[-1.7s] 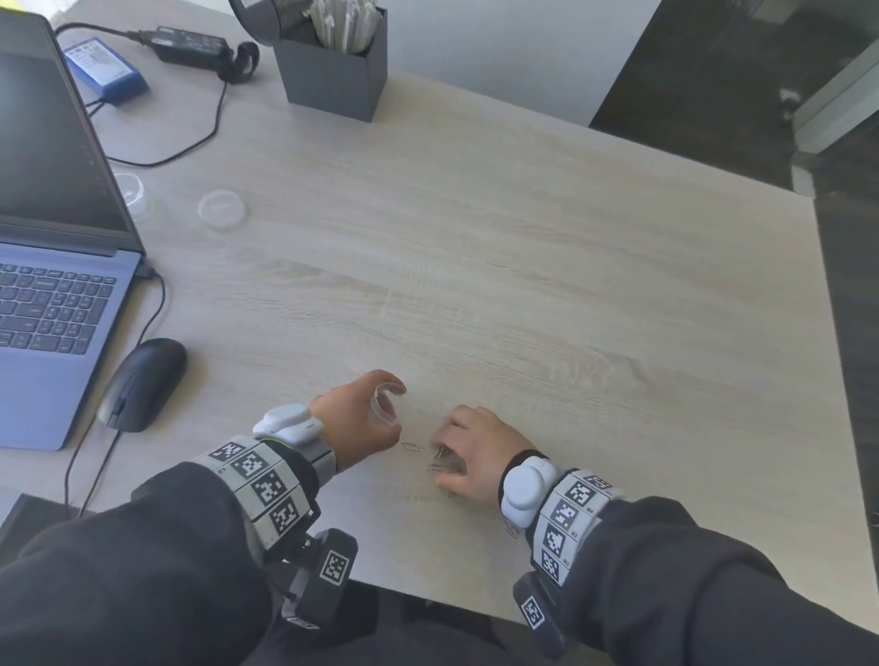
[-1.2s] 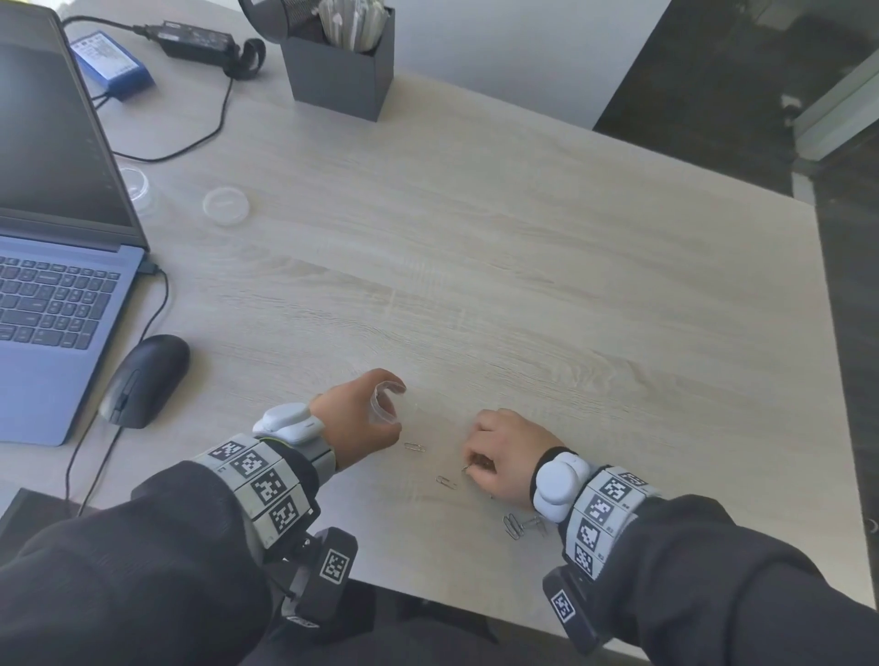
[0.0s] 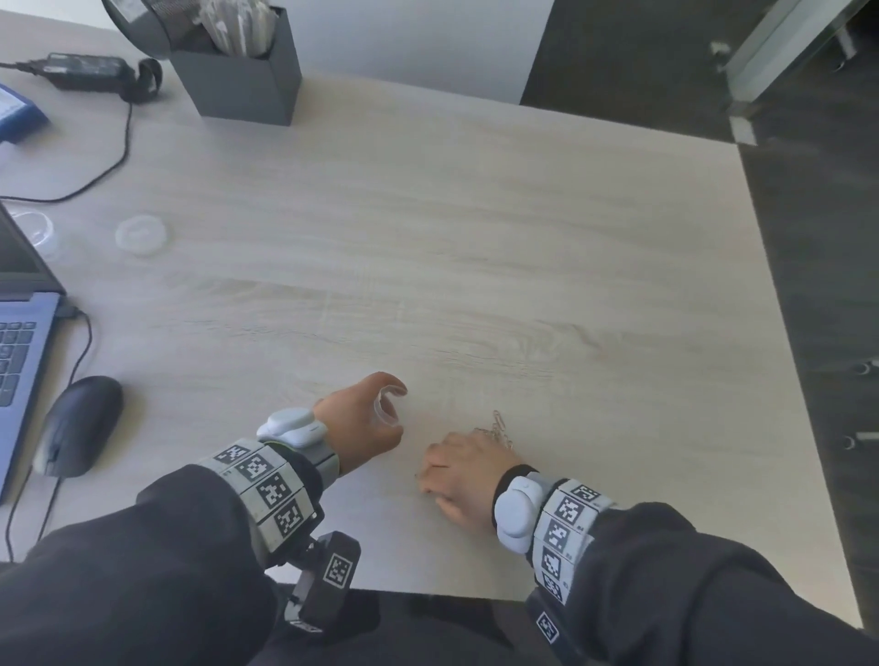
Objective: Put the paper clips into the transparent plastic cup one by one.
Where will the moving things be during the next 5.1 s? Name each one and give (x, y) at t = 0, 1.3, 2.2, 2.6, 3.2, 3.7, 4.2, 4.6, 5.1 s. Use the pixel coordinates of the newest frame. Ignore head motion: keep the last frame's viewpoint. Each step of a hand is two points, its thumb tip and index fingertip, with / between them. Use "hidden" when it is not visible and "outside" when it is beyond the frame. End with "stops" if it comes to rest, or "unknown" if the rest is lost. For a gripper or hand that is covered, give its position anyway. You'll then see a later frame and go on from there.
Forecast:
small clear plastic bag: (386, 406) (418, 404) (420, 414) (415, 408) (415, 411) (414, 413) (413, 415) (412, 422) (428, 411)
bunch of metal paper clips: (500, 431) (484, 444) (488, 447) (488, 447) (485, 436) (480, 443) (487, 450) stops
left hand: (396, 428)/(407, 394) (425, 423)/(435, 393) (441, 438)/(442, 399) (433, 431)/(437, 393) (430, 436)/(436, 396) (427, 434)/(434, 398) (431, 438)/(436, 399) (433, 445)/(436, 404) (444, 436)/(453, 398)
right hand: (453, 511)/(440, 504) (499, 435)/(492, 427) (434, 409)/(432, 409) (498, 419)/(497, 388) (477, 452)/(460, 417) (479, 443)/(475, 442) (468, 423)/(469, 421) (425, 423)/(421, 415) (529, 451)/(529, 424)

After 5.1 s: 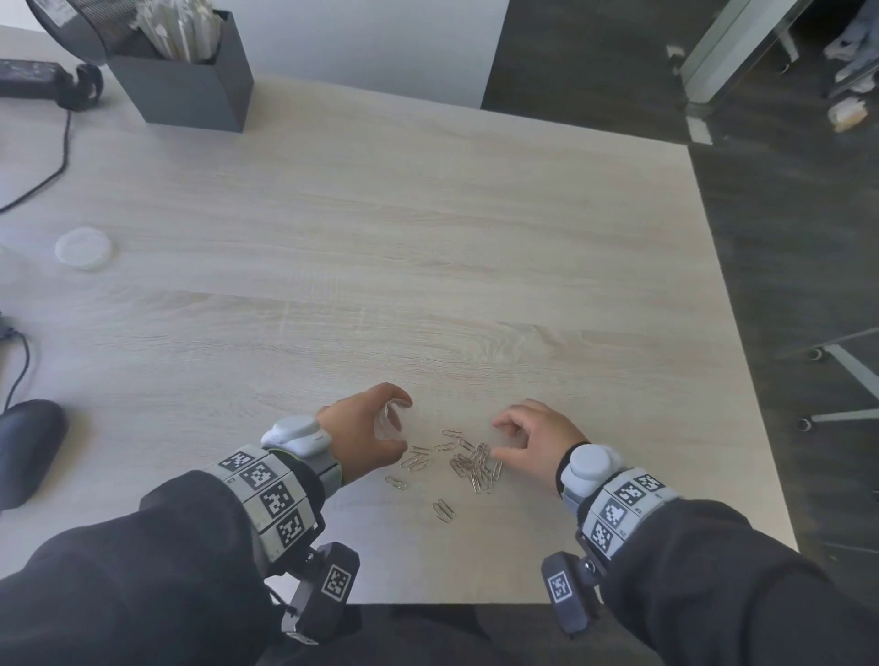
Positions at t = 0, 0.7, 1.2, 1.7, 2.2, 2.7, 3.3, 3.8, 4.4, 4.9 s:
small clear plastic bag: (387, 420) (388, 423) (383, 425) (376, 422) (370, 428) (376, 421) (377, 425) (369, 427) stops
bunch of metal paper clips: (470, 464) (458, 457) (436, 457) (420, 459) (420, 459) (420, 459) (437, 459) (430, 456) (432, 454) (421, 457)
left hand: (403, 445)/(412, 405) (404, 448)/(410, 409) (396, 446)/(403, 409) (388, 446)/(397, 406) (391, 446)/(392, 417) (391, 443)/(400, 406) (391, 448)/(399, 412) (385, 450)/(393, 411) (379, 451)/(386, 412) (378, 453)/(384, 417)
right hand: (492, 454)/(491, 426) (470, 471)/(451, 433) (459, 450)/(457, 450) (436, 423)/(430, 422) (380, 419)/(370, 419) (491, 448)/(482, 442) (470, 451)/(462, 451) (453, 438)/(452, 435) (436, 469)/(438, 434) (448, 452)/(444, 446)

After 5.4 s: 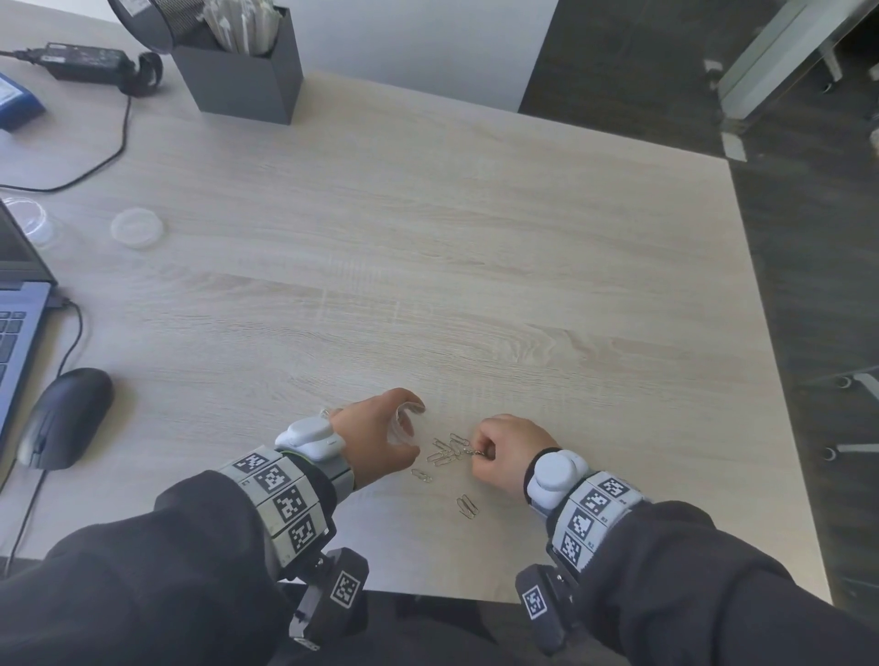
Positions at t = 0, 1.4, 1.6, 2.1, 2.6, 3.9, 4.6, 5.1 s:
small clear plastic bag: (401, 426) (375, 410) (369, 410) (360, 420) (362, 420) (353, 407) stops
bunch of metal paper clips: (455, 450) (445, 450) (435, 448) (424, 449) (435, 452) (440, 427) (417, 435) (419, 447)
left hand: (415, 448)/(423, 408) (388, 434)/(394, 401) (382, 434)/(389, 401) (372, 440)/(382, 406) (377, 442)/(384, 403) (368, 429)/(377, 390) (365, 429)/(372, 394) (366, 432)/(374, 397)
right hand: (481, 458)/(479, 456) (442, 455)/(449, 441) (441, 449)/(443, 446) (439, 446)/(435, 450) (421, 406)/(418, 408) (443, 430)/(441, 424) (429, 436)/(426, 435) (435, 450)/(430, 447)

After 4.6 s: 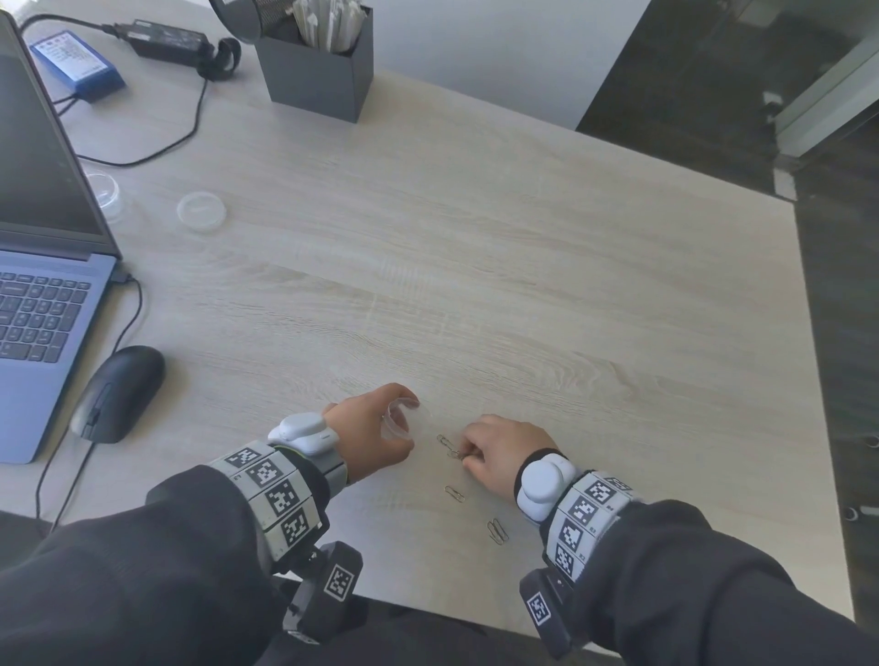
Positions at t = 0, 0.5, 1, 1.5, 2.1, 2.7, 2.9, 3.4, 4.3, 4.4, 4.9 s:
small clear plastic bag: (396, 419) (398, 423) (402, 432) (390, 427) (414, 435) (453, 451) (457, 455) (467, 459) (479, 462) (479, 458) (488, 454)
bunch of metal paper clips: (453, 452) (455, 464) (413, 419) (497, 531) (497, 531) (497, 531) (497, 530) (495, 506) (490, 455) hidden hidden
left hand: (409, 443)/(419, 408) (410, 446)/(419, 411) (416, 452)/(423, 418) (408, 448)/(418, 413) (421, 458)/(432, 423) (458, 477)/(473, 439) (464, 480)/(474, 448) (474, 483)/(484, 446) (494, 487)/(495, 453) (495, 485)/(503, 446) (498, 476)/(515, 447)
right hand: (467, 455)/(463, 454) (473, 471)/(468, 467) (414, 429)/(422, 424) (444, 456)/(441, 451) (489, 456)/(487, 458) (518, 485)/(514, 487) (505, 509)/(510, 504) (510, 510)/(507, 507) (497, 464)/(496, 460) (528, 455)/(524, 453) (536, 530)/(529, 507)

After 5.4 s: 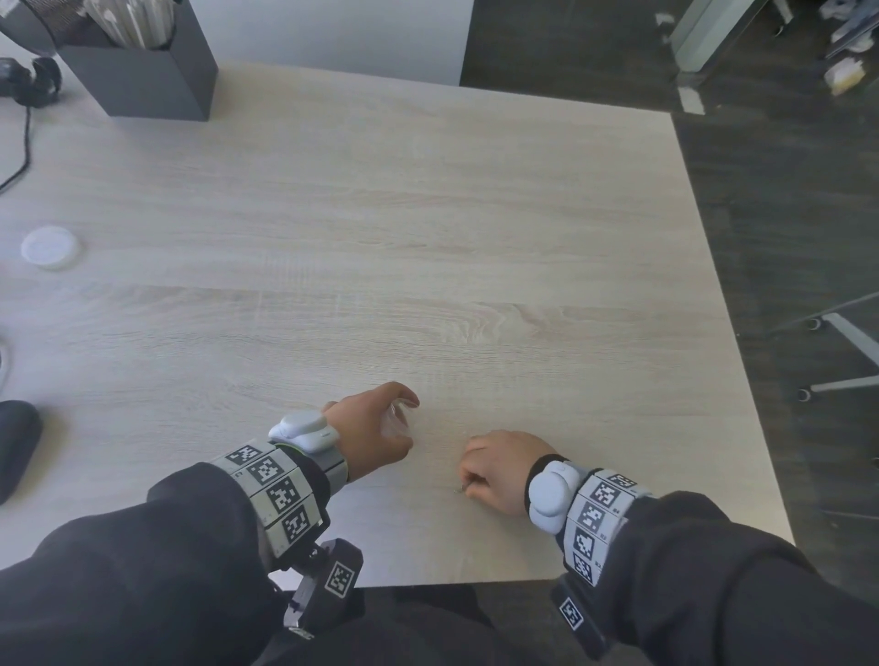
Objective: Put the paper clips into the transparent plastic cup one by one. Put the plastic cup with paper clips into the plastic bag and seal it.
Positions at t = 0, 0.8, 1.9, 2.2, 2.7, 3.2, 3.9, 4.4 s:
small clear plastic bag: (396, 419) (394, 421) (373, 437) (377, 428) (375, 413) (372, 401) (366, 391) (362, 392)
bunch of metal paper clips: hidden hidden (347, 461) (355, 452) (355, 436) (354, 422) (350, 414) (348, 416)
left hand: (412, 439)/(423, 405) (407, 443)/(417, 400) (402, 385)/(403, 387) (403, 371)/(409, 372) (404, 355)/(407, 360) (394, 352)/(393, 349) (383, 339)/(382, 338) (372, 335)/(372, 337)
right hand: (468, 486)/(468, 485) (413, 425)/(421, 423) (407, 396)/(413, 392) (413, 384)/(418, 387) (407, 363)/(413, 369) (402, 352)/(405, 355) (404, 351)/(405, 353) (406, 351)/(410, 360)

